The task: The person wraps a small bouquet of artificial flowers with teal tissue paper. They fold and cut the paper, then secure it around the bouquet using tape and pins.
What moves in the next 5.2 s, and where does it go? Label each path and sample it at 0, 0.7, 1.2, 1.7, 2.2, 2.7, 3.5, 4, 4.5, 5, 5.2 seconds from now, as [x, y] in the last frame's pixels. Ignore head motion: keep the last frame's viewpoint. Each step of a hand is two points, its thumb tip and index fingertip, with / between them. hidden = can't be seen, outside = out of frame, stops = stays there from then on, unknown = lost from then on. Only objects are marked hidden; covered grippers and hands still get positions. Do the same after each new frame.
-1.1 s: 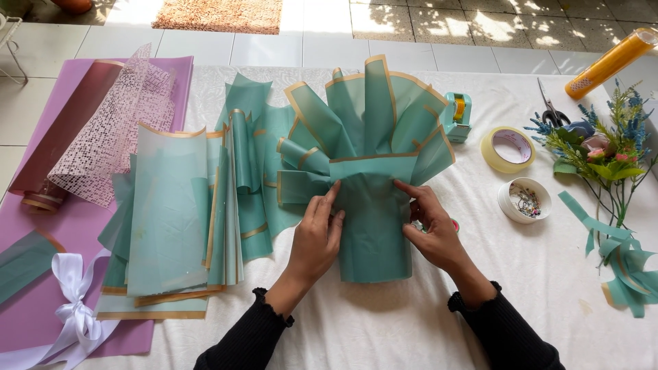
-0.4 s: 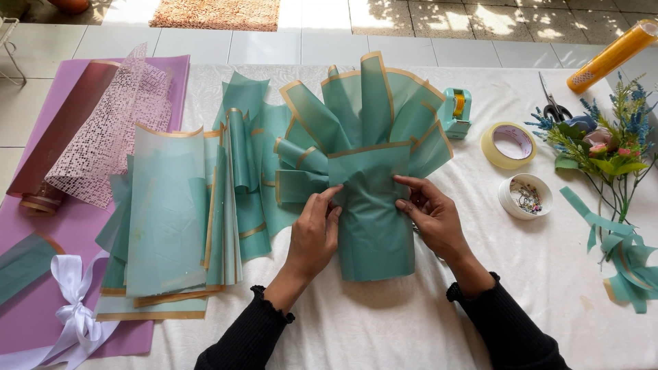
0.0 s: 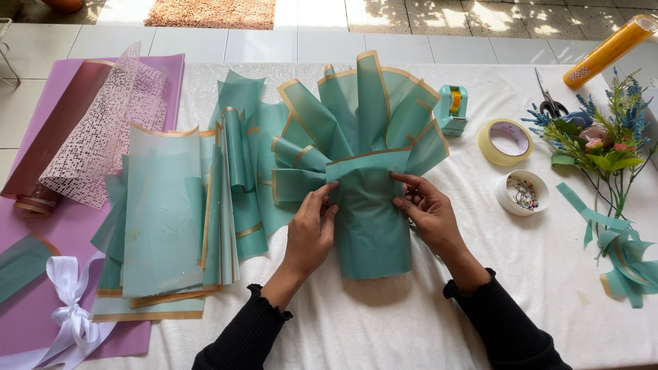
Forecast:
left hand: [331, 207]/[334, 184] [333, 201]/[334, 182] [353, 194]/[342, 181] [385, 190]/[327, 168] [323, 185]/[329, 179] [333, 186]/[336, 180] stops
right hand: [398, 200]/[399, 176] [400, 192]/[399, 180] [403, 191]/[399, 178] [388, 188]/[386, 171] [389, 192]/[386, 175] [396, 188]/[396, 172] [396, 184]/[396, 169] [396, 183]/[399, 164] [395, 183]/[396, 174] stops

